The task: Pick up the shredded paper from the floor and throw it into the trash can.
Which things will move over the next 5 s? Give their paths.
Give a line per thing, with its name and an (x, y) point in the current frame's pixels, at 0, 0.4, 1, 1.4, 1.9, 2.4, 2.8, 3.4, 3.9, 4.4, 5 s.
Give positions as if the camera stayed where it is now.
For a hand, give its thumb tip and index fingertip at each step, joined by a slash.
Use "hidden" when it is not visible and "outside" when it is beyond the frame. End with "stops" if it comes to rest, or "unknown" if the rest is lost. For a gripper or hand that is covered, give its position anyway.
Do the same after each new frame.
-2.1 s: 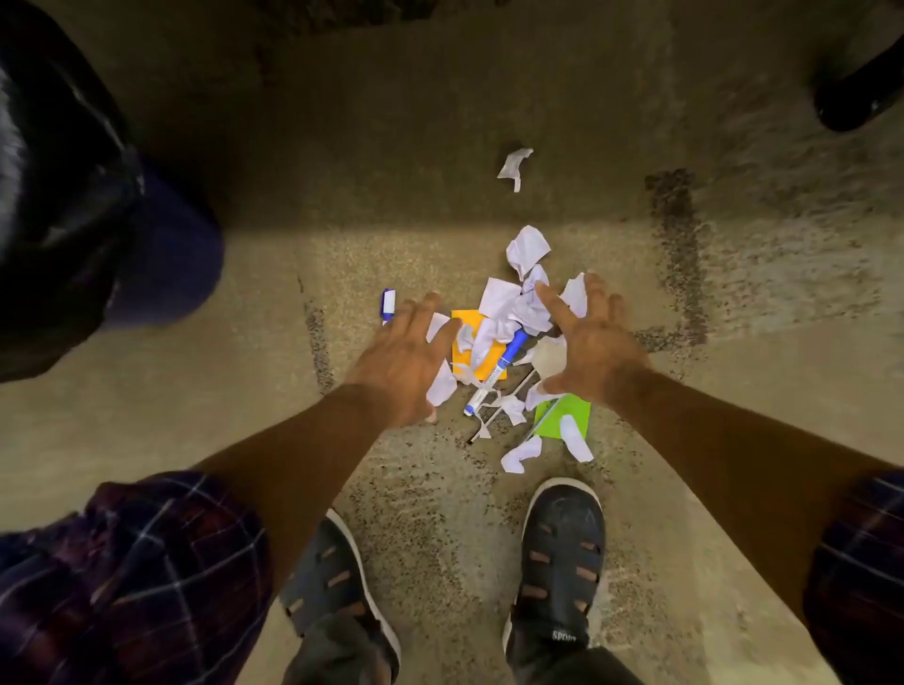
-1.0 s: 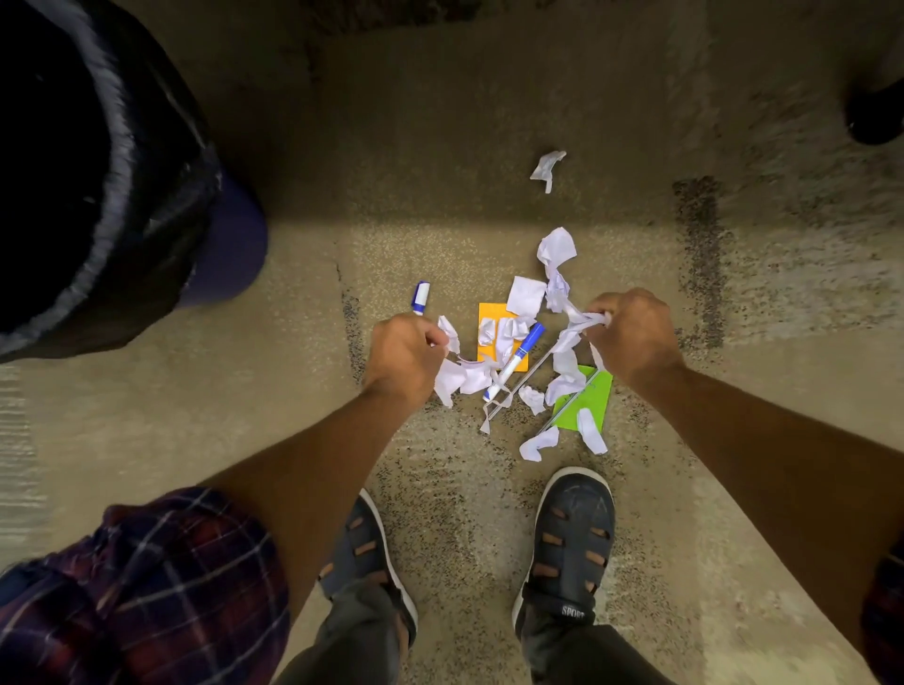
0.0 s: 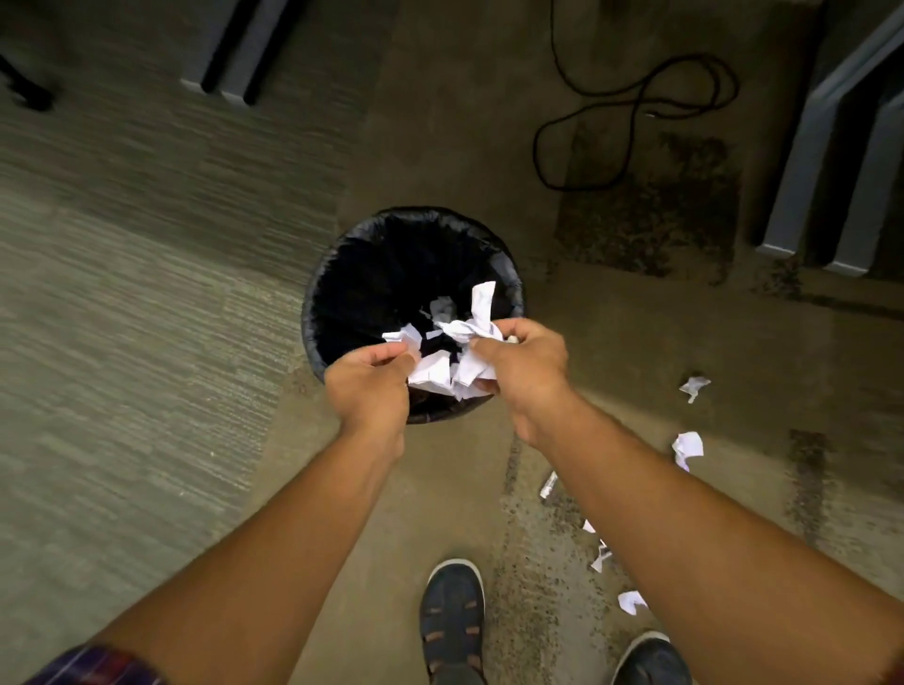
bunch of white and cream paper scraps: (476, 336) (448, 339) (448, 339) (448, 339) (448, 339) (448, 339) (448, 339) (448, 339) (448, 339) hidden hidden
bunch of torn white paper strips: (613, 511) (613, 511) (613, 511) (613, 511) (618, 526) (620, 526) (616, 527) (592, 489) (493, 392) (409, 341) (453, 353)
small bunch of white paper scraps: (652, 552) (652, 552) (652, 552) (652, 552) (627, 552) (637, 550) (642, 539) (649, 513) (540, 383) (460, 347) hidden
left hand: (412, 352)/(404, 345) (384, 334)/(385, 325) (549, 375)/(543, 364) (628, 493)/(619, 469) (603, 528)/(658, 493) (602, 520)/(640, 504) (605, 520)/(610, 514) (593, 492)/(592, 480) (492, 391)/(481, 382) (422, 344)/(396, 322) (539, 388)/(516, 352)
right hand: (468, 340)/(474, 336) (469, 311)/(480, 291) (641, 397)/(648, 367) (722, 537)/(740, 505) (633, 574)/(678, 520) (664, 567)/(654, 539) (670, 565)/(658, 553) (675, 525)/(674, 514) (555, 393)/(556, 383) (467, 342)/(478, 320) (607, 430)/(634, 395)

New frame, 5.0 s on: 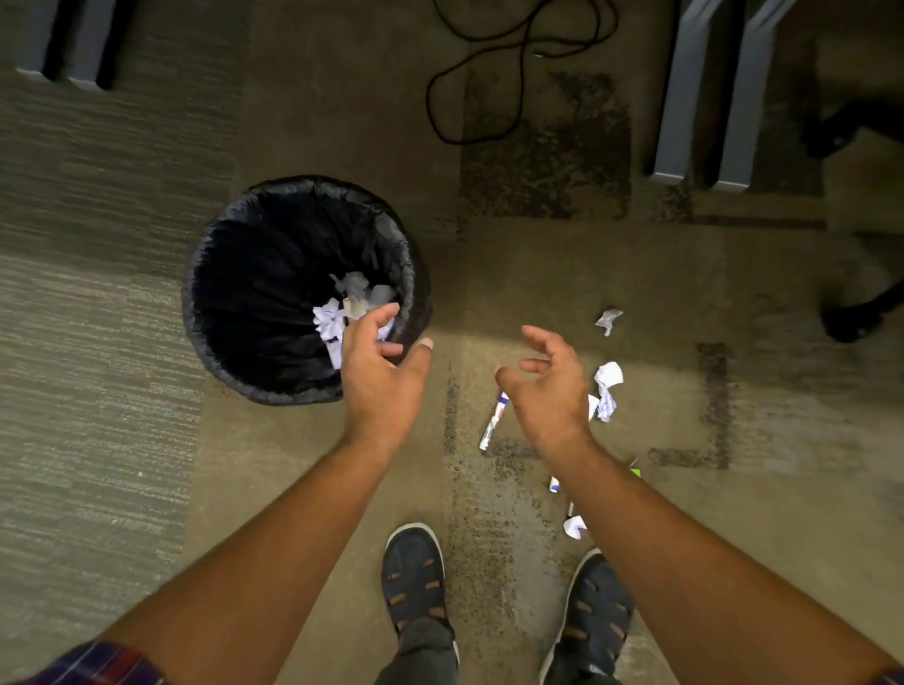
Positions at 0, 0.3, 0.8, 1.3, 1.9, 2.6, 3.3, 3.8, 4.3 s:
folded white paper pieces: (592, 407) (592, 407) (592, 407) (592, 407) (592, 407) (592, 407) (560, 398) (483, 394) (324, 325)
crumpled white paper wad: (606, 405) (606, 405) (606, 405) (606, 405) (606, 405) (606, 405) (596, 407) (559, 392) (376, 307)
left hand: (429, 343)/(402, 311) (529, 417)/(515, 377) (548, 462)/(548, 440) (558, 445)/(545, 454) (533, 446)/(539, 447) (560, 407)/(554, 399) (559, 401)/(553, 403) (481, 395)/(471, 383) (310, 333)/(310, 326)
right hand: (503, 372)/(525, 334) (600, 445)/(620, 411) (629, 516)/(649, 516) (630, 515)/(635, 513) (601, 524)/(587, 523) (603, 461)/(611, 462) (603, 409)/(602, 407) (545, 398)/(569, 400) (353, 313)/(365, 301)

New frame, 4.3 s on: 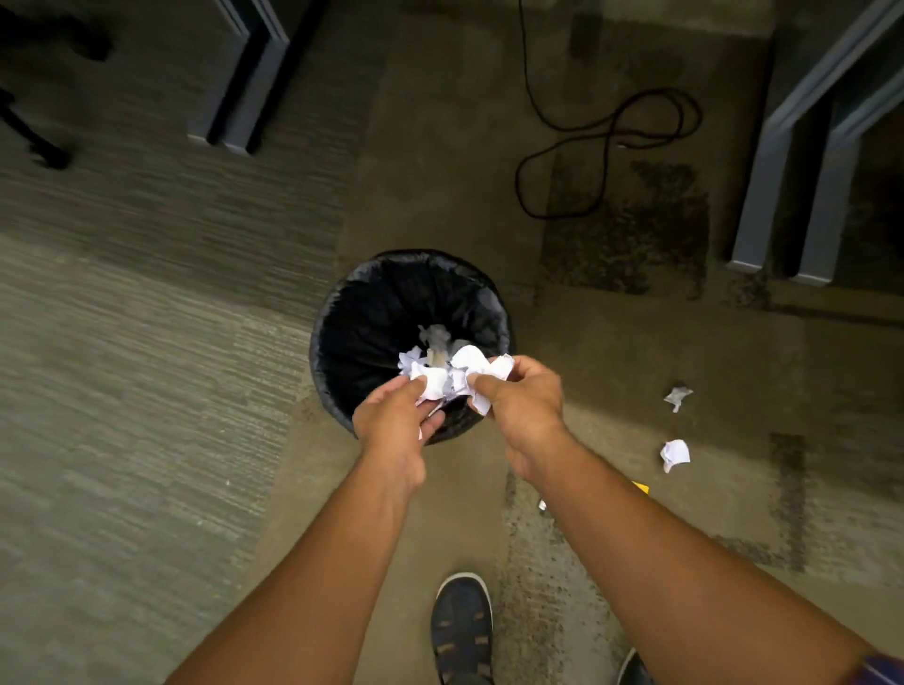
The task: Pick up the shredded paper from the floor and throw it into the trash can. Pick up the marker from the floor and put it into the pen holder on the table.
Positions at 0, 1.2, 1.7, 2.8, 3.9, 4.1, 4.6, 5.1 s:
folded white paper pieces: (431, 381) (469, 392) hidden hidden hidden hidden hidden hidden
crumpled white paper piece: (675, 453) (675, 453) (678, 452) (603, 423) (445, 382) hidden hidden hidden
small twisted paper scrap: (678, 397) (678, 397) (676, 400) (650, 398) (466, 383) hidden hidden hidden
white marker with blue and white cap: (542, 504) (542, 504) (542, 504) (542, 504) (542, 504) (542, 504) (542, 504) (568, 466)
left hand: (424, 389)/(421, 382) (591, 449)/(586, 432) (682, 454)/(654, 445) (596, 427)/(602, 432) (439, 381)/(430, 371) (502, 386)/(494, 373) (582, 446)/(574, 436) (571, 481)/(557, 474)
right hand: (468, 380)/(481, 372) (694, 455)/(688, 430) (696, 425)/(687, 390) (659, 407)/(656, 403) (510, 360)/(505, 360) (574, 377)/(569, 377) (641, 465)/(641, 467) (614, 502)/(632, 499)

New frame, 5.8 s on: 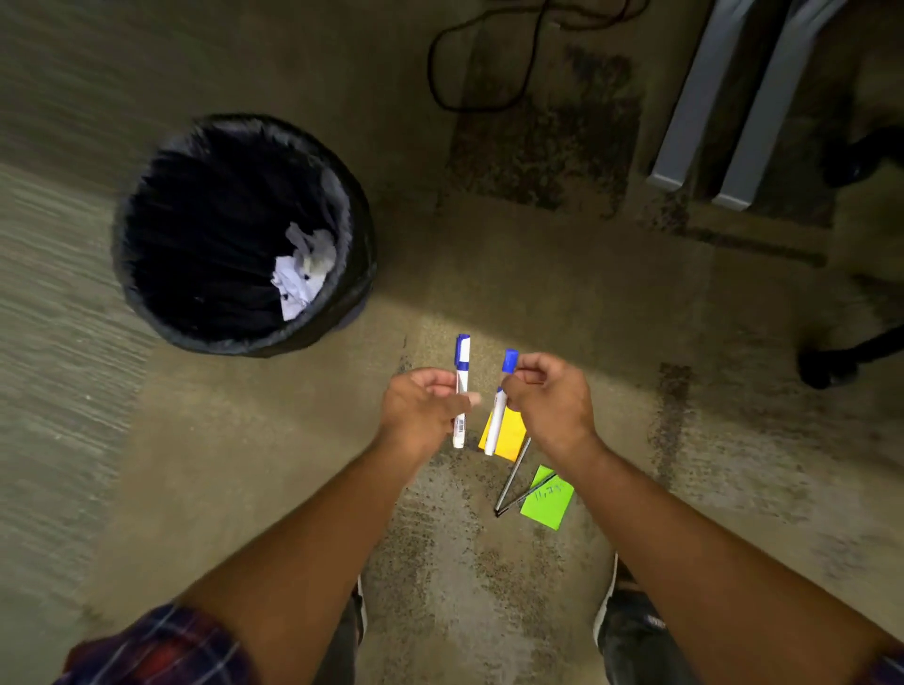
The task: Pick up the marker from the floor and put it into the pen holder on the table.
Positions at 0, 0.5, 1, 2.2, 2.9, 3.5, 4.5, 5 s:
white marker with blue and white cap: (460, 391) (611, 251) hidden hidden hidden hidden hidden hidden
white marker with blue cap: (500, 403) (693, 251) hidden hidden hidden hidden hidden hidden
left hand: (480, 400)/(462, 388) (668, 280)/(619, 255) unknown
right hand: (505, 382)/(506, 370) (700, 203)/(709, 160) unknown

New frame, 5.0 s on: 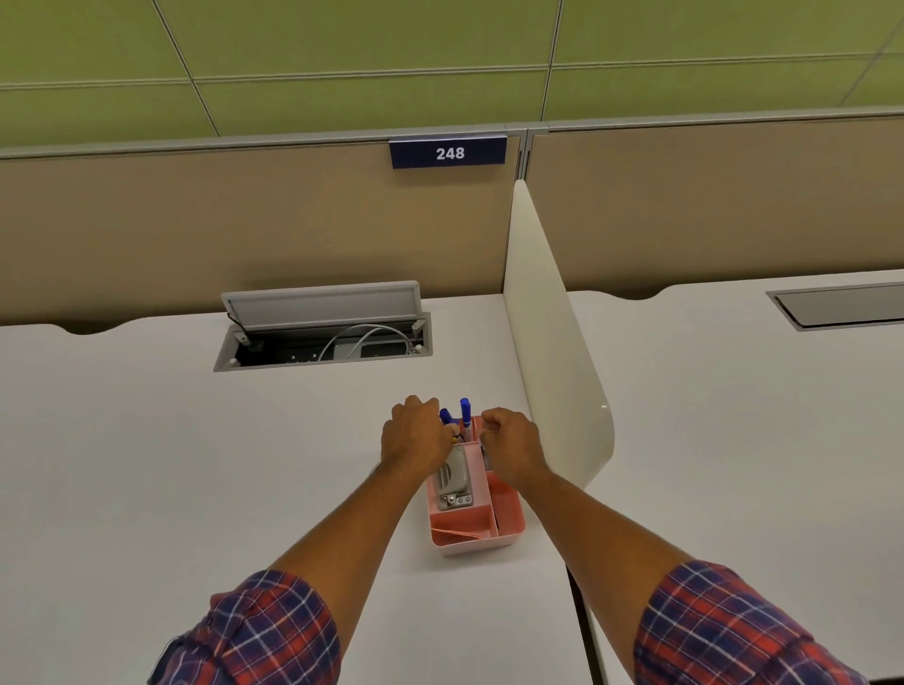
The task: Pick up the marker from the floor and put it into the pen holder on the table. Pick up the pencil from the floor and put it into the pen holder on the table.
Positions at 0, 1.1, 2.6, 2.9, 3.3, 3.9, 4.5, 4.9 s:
left hand: (451, 422)/(433, 407) outside outside outside outside outside outside outside
right hand: (486, 427)/(481, 425) outside outside outside outside outside outside outside

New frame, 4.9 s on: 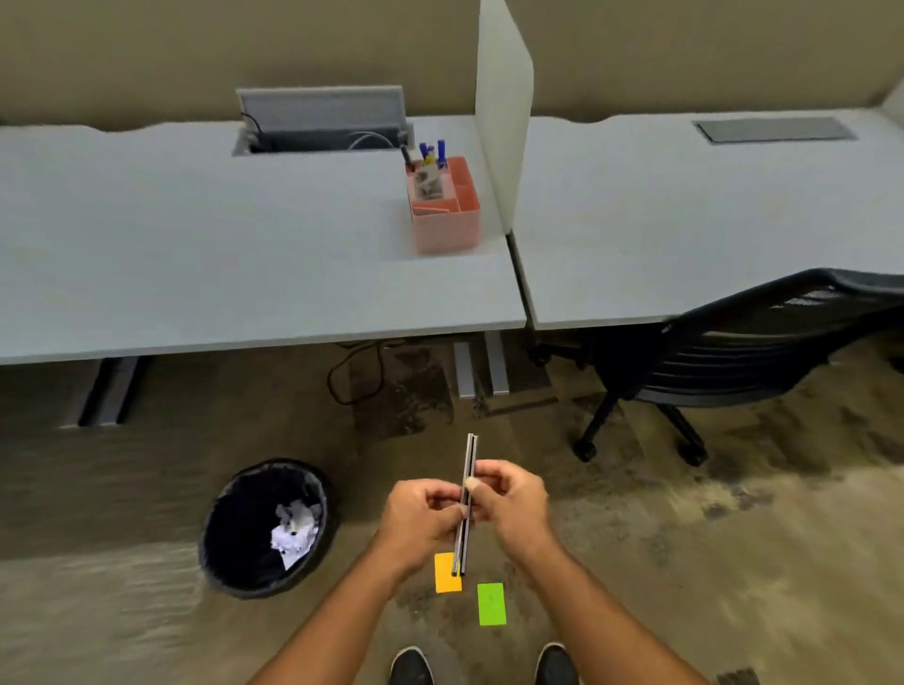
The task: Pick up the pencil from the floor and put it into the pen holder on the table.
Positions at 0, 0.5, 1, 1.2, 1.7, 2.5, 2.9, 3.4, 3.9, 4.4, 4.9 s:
black and silver striped pencil: (463, 504) (441, 457) (478, 281) (487, 224) (474, 126) (461, 181) (458, 189) stops
black and silver striped pencil: (470, 504) (450, 456) (483, 282) (492, 225) (478, 129) (464, 182) (462, 189) stops
left hand: (460, 516)/(465, 504) (447, 462)/(457, 451) (478, 286)/(487, 276) (487, 231)/(494, 223) (462, 142)/(460, 137) (406, 181)/(405, 177) (415, 180)/(412, 172) (439, 222)/(414, 205) (444, 285)/(414, 253) (434, 439)/(409, 386) (471, 554)/(449, 501)
right hand: (471, 489)/(471, 474) (450, 429)/(453, 412) (475, 258)/(478, 246) (482, 205)/(480, 196) (471, 119)/(470, 110) (459, 177)/(464, 182) (463, 175)/(468, 175) (472, 213)/(483, 184) (487, 273)/(506, 233) (485, 434)/(521, 379) (548, 572)/(572, 519)

